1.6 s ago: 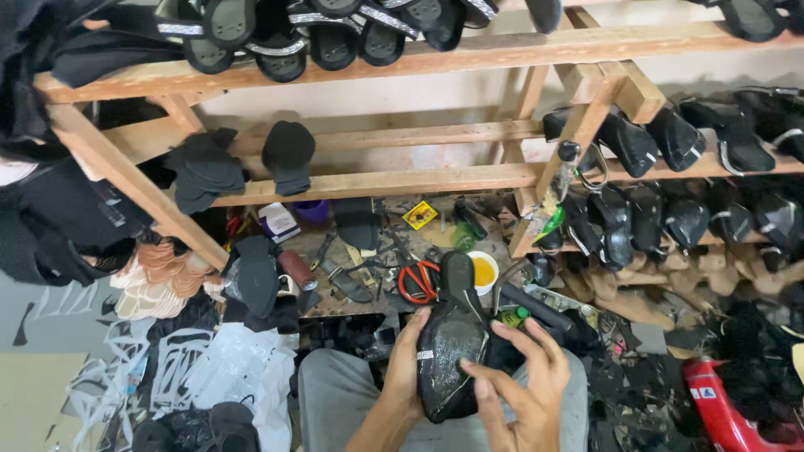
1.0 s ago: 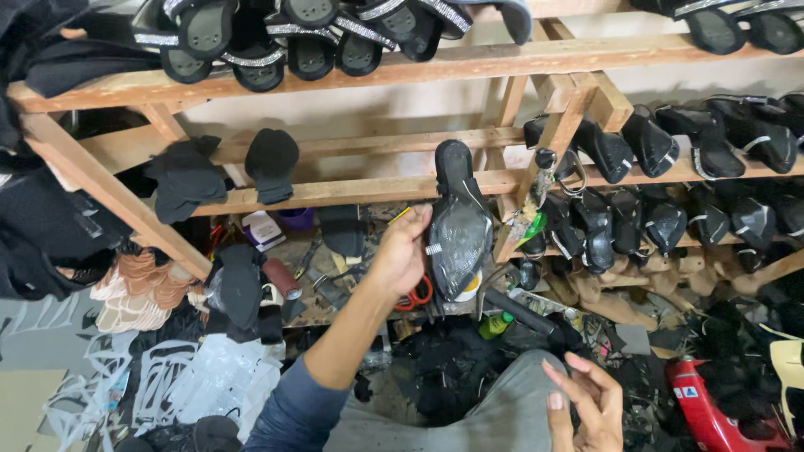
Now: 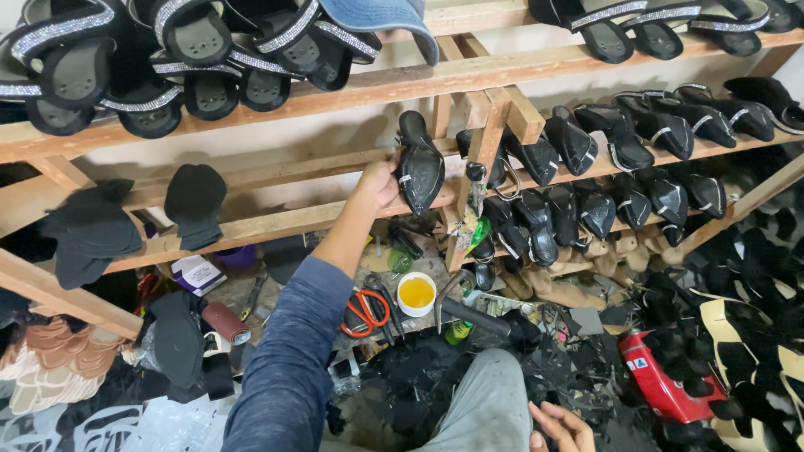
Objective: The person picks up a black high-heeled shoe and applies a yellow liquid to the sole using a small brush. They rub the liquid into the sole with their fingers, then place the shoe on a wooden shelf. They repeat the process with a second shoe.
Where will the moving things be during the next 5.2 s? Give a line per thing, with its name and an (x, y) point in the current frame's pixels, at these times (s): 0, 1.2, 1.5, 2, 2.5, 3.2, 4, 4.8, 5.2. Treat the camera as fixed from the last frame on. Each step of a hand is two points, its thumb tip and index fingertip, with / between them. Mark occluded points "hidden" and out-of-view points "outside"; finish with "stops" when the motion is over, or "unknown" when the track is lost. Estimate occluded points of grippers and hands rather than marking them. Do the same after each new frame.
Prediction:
black pointed slingback shoe: (418, 163) outside (519, 11) (504, 23) (514, 10) (514, 10) hidden hidden hidden
black pointed slingback shoe with rhinestone strap: (587, 24) (587, 24) (587, 24) (587, 24) (620, 3) (650, 129) (362, 376) (385, 412) outside
left hand: (406, 146)/(417, 139) outside outside outside outside (629, 51)/(625, 58) (315, 367)/(345, 329) (338, 399)/(369, 385) outside/(346, 422)
right hand: (534, 430)/(537, 410) (503, 406)/(506, 386) (519, 405)/(519, 384) (517, 400)/(513, 378) (515, 388)/(514, 359) (632, 395)/outside (368, 447)/(463, 350) (353, 340)/(414, 252) (347, 411)/(348, 313)

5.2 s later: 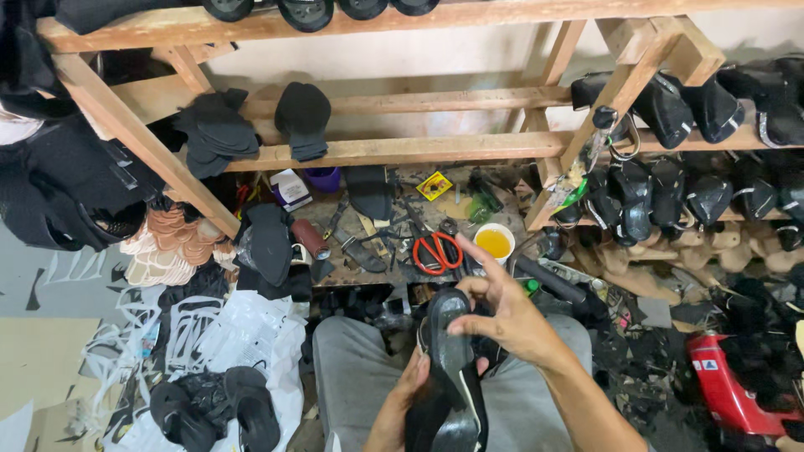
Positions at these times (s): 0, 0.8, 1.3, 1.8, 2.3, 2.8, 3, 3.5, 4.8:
black pointed slingback shoe with rhinestone strap: (448, 377) (411, 367) (450, 322) (451, 330) (452, 332) (457, 333) (454, 332) (455, 331) (468, 349)
left hand: (422, 361)/(446, 329) (386, 329)/(401, 317) (430, 285)/(439, 282) (433, 294)/(440, 290) (435, 294)/(442, 285) (439, 297)/(447, 290) (437, 295)/(444, 289) (438, 298)/(446, 291) (452, 311)/(462, 304)
right hand: (455, 317)/(462, 234) (489, 255)/(503, 254) (517, 325)/(465, 288) (479, 345)/(461, 290) (482, 358)/(466, 305) (482, 350)/(466, 302) (484, 360)/(467, 312) (488, 357)/(473, 318) (497, 340)/(480, 311)

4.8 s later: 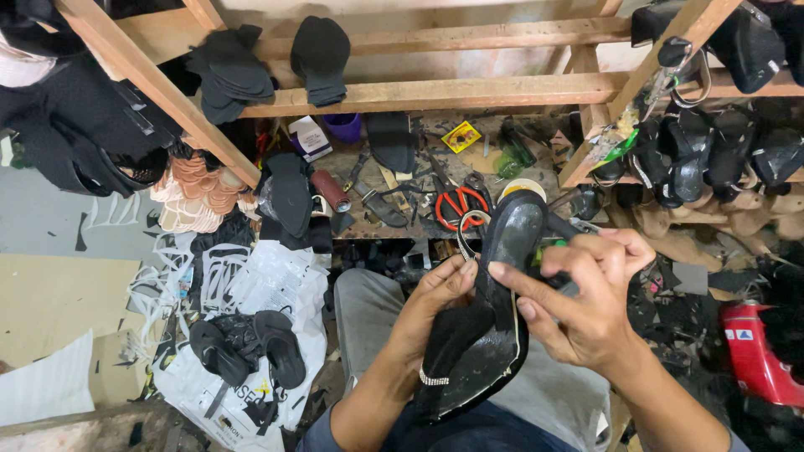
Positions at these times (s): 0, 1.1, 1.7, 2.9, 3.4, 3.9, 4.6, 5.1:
black pointed slingback shoe with rhinestone strap: (485, 311) (439, 294) (450, 271) (472, 282) (476, 275) (471, 271) (471, 269) (459, 262)
left hand: (470, 272)/(481, 265) (391, 287)/(428, 276) (422, 278)/(434, 272) (441, 288)/(460, 289) (443, 283)/(466, 281) (440, 284)/(457, 282) (440, 283)/(456, 287) (432, 269)/(450, 267)
right hand: (516, 305)/(500, 273) (515, 211)/(524, 185) (533, 258)/(502, 234) (502, 314)/(487, 270) (497, 319)/(486, 283) (500, 316)/(488, 280) (510, 281)/(492, 255) (498, 271)/(479, 237)

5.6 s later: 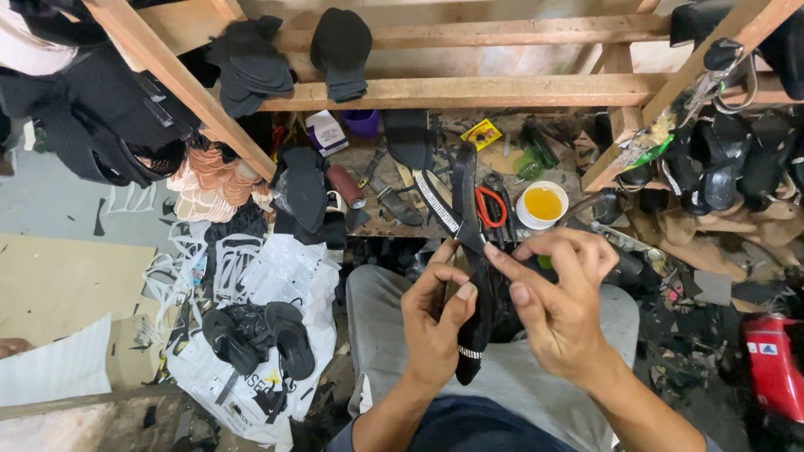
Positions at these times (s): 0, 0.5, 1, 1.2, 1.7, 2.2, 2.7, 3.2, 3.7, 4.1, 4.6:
black pointed slingback shoe with rhinestone strap: (470, 266) (432, 284) (452, 283) (456, 281) (486, 277) (498, 286) (497, 285) (498, 285) (497, 294) stops
left hand: (466, 292)/(465, 290) (389, 270)/(445, 253) (426, 273)/(457, 249) (429, 274)/(455, 253) (465, 267)/(481, 249) (482, 281)/(490, 292) (482, 282)/(489, 297) (481, 278)/(493, 282) (471, 273)/(489, 251) (474, 276)/(486, 268) (475, 274)/(496, 265)
right hand: (522, 280)/(495, 248) (545, 210)/(552, 191) (529, 221)/(540, 208) (539, 208)/(547, 211) (515, 333)/(499, 260) (543, 353)/(523, 295) (533, 314)/(513, 268) (544, 337)/(512, 289) (523, 362)/(501, 311) (520, 368)/(498, 324) (544, 375)/(519, 326)

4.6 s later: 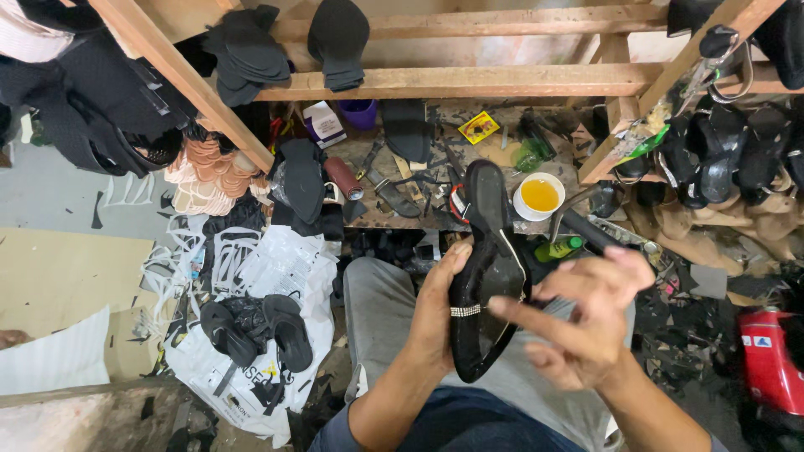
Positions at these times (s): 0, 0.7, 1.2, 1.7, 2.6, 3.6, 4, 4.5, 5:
black pointed slingback shoe with rhinestone strap: (486, 274) (444, 274) (478, 249) (483, 265) (485, 267) (486, 271) stops
left hand: (463, 255)/(485, 246) (421, 267)/(446, 249) (440, 234)/(462, 230) (450, 246)/(470, 243) (452, 248)/(471, 245) (456, 249)/(473, 250) stops
right hand: (526, 349)/(503, 303) (525, 205)/(539, 202) (507, 301)/(487, 255) (484, 309)/(482, 259) (486, 351)/(472, 302) (482, 366)/(467, 319) (484, 368)/(467, 329) (484, 369)/(466, 334) (483, 350)/(463, 319)

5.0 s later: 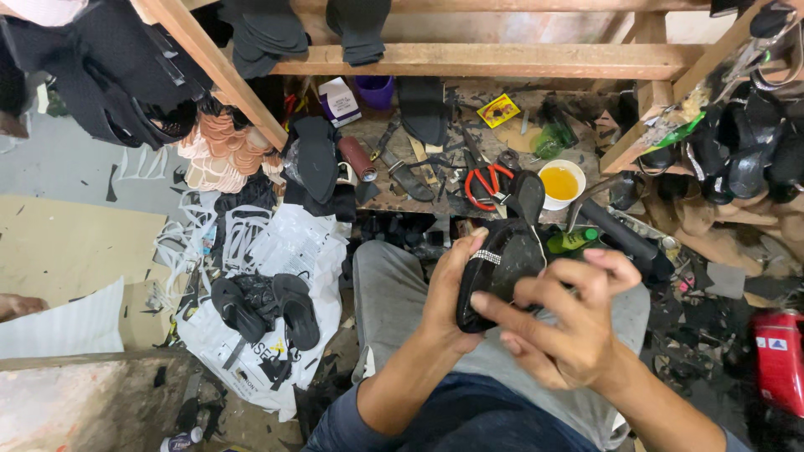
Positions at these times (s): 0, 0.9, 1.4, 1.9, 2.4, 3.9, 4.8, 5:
black pointed slingback shoe with rhinestone strap: (502, 259) (501, 260) (466, 236) (505, 242) (491, 239) (515, 261) (507, 302) (511, 301)
left hand: (474, 235)/(490, 239) (479, 240)/(498, 232) (469, 239)/(475, 226) (445, 240)/(471, 209) (510, 291)/(450, 204) (545, 310)/(481, 236) (505, 341)/(481, 224) (506, 343)/(485, 224)
right hand: (501, 334)/(483, 302) (511, 300)/(501, 263) (594, 253)/(604, 210) (598, 217)/(643, 159) (553, 244)/(560, 211) (584, 306)/(520, 239) (527, 307)/(511, 245) (532, 304)/(520, 242)

